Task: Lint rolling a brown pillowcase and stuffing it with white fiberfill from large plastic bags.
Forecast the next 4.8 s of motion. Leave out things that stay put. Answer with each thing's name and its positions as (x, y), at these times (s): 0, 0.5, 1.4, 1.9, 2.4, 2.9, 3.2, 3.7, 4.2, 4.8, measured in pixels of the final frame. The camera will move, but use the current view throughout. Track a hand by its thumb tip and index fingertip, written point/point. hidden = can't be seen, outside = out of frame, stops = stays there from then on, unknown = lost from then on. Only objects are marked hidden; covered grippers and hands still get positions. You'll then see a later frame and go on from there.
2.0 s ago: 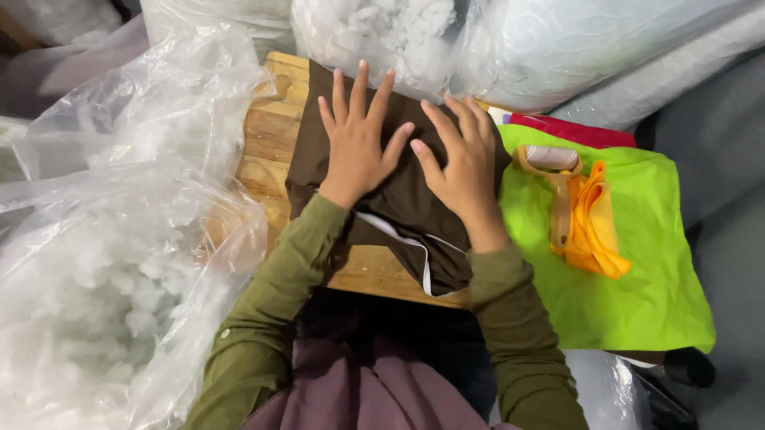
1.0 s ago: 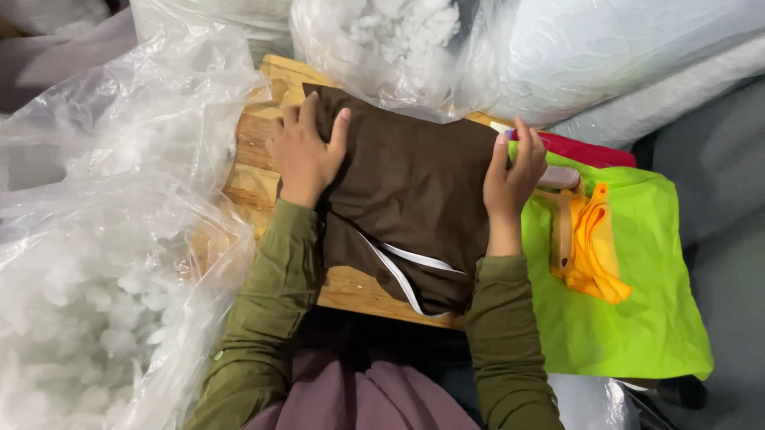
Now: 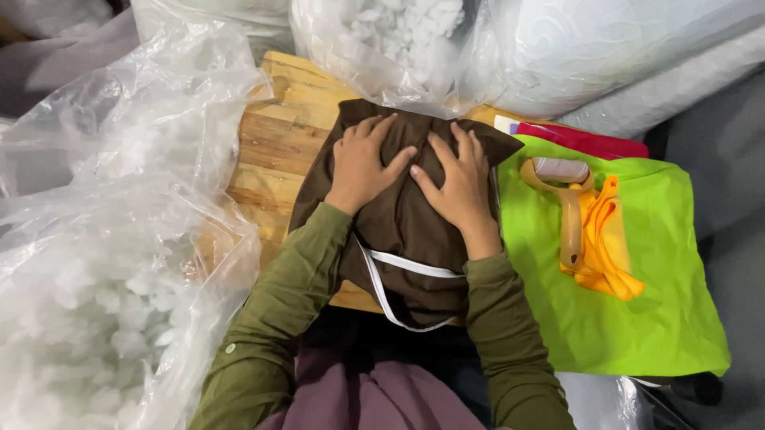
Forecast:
brown pillowcase: (404, 209) (402, 202) (401, 206) (468, 210) (490, 171) (473, 203) (424, 197) (453, 206) (443, 223) (442, 197)
left hand: (412, 156)/(394, 113) (405, 150)/(387, 106) (384, 276)/(392, 253) (262, 214)/(280, 218) (282, 89)/(338, 90) (298, 134)/(330, 105) (291, 140)/(312, 115) (317, 174)/(322, 165) (276, 135)/(303, 170) (282, 133)/(294, 123)
right hand: (415, 175)/(430, 140) (430, 161)/(446, 124) (468, 294)/(474, 282) (697, 182)/(684, 171) (718, 136)/(703, 116) (643, 152)/(626, 135) (534, 215)/(554, 186) (606, 171)/(580, 158) (630, 159)/(581, 167) (618, 161)/(583, 144)

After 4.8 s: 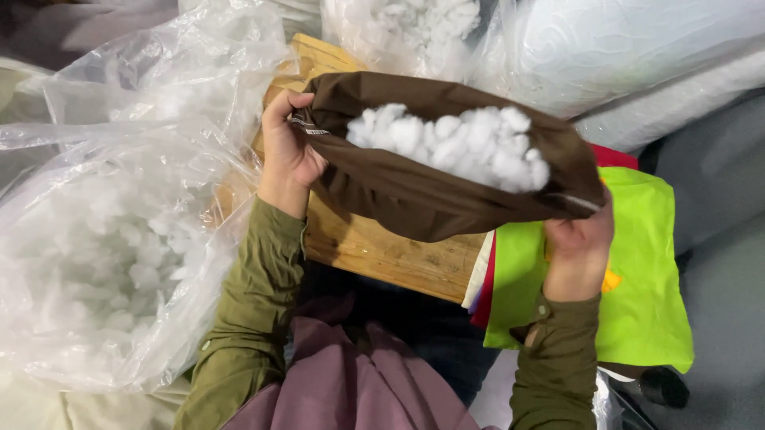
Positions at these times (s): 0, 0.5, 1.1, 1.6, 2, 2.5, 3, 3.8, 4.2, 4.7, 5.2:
brown pillowcase: (442, 173) (426, 189) (420, 195) (420, 192) (418, 189) (418, 182) (411, 183) stops
handful of white fiberfill: hidden hidden hidden hidden hidden hidden hidden (152, 254) (102, 248) (81, 219) (398, 140)
left hand: (307, 102)/(318, 95) (417, 178)/(417, 171) (396, 155)/(391, 143) (406, 215)/(415, 198) (393, 208)/(397, 166) (406, 233)/(410, 202) (176, 276)/(155, 258) (127, 289)/(109, 230) (127, 299)/(40, 214) (158, 286)/outside (422, 185)/(359, 128)
right hand: (598, 152)/(570, 137) (558, 177)/(554, 179) (453, 232)/(437, 217) (445, 180)/(436, 148) (459, 223)/(452, 202) (431, 188)/(433, 160) (271, 238)/(269, 227) (182, 264)/(158, 248) (128, 246)/(98, 240) (80, 224)/(115, 209) (373, 171)/(372, 168)

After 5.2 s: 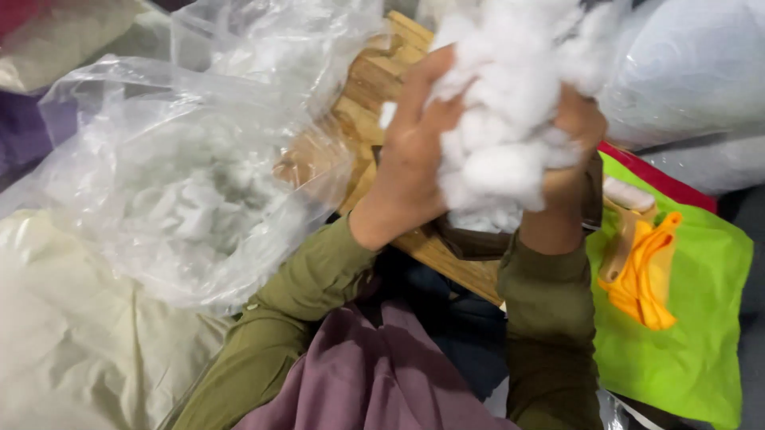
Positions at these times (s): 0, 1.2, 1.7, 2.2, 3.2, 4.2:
brown pillowcase: (484, 239) (495, 175) (498, 176) (503, 171) (499, 174) (507, 159)
handful of white fiberfill: (508, 107) (491, 129) (494, 130) (505, 148) (518, 153) (524, 143)
left hand: (518, 158)/(477, 85) (500, 114)/(540, 79) (492, 112)/(538, 81) (504, 126)/(528, 118) (494, 112)/(505, 118) (506, 143)/(542, 101)
right hand: (473, 135)/(470, 133) (496, 194)/(491, 186) (495, 181)/(491, 176) (555, 169)/(548, 158) (489, 160)/(492, 148) (554, 167)/(551, 143)

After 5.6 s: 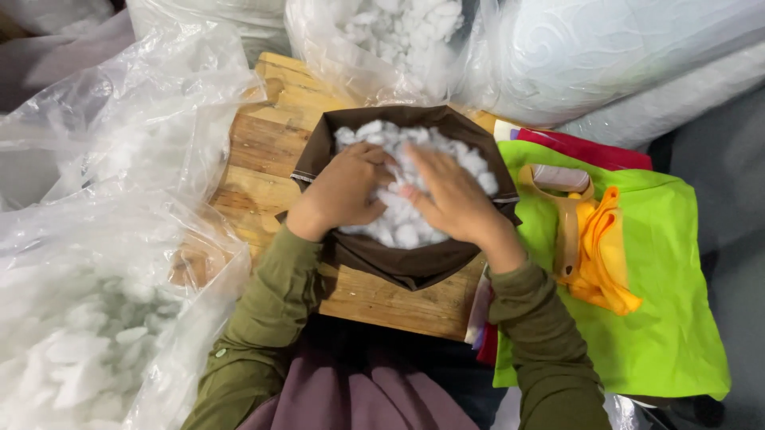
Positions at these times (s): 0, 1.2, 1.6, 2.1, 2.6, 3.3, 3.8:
brown pillowcase: (406, 203) (416, 206) (424, 230) (454, 209) (466, 184) (466, 164) (447, 178)
left hand: (383, 207)/(394, 191) (305, 171)/(320, 176) (323, 196)/(325, 192) (314, 141)/(322, 93) (320, 82)/(329, 55) (297, 120)/(330, 68) (349, 187)/(335, 50)
right hand: (407, 187)/(413, 148) (522, 189)/(495, 190) (526, 210)/(517, 196) (614, 204)/(590, 183) (652, 156)/(607, 143) (668, 129)/(666, 119) (615, 136)/(589, 109)

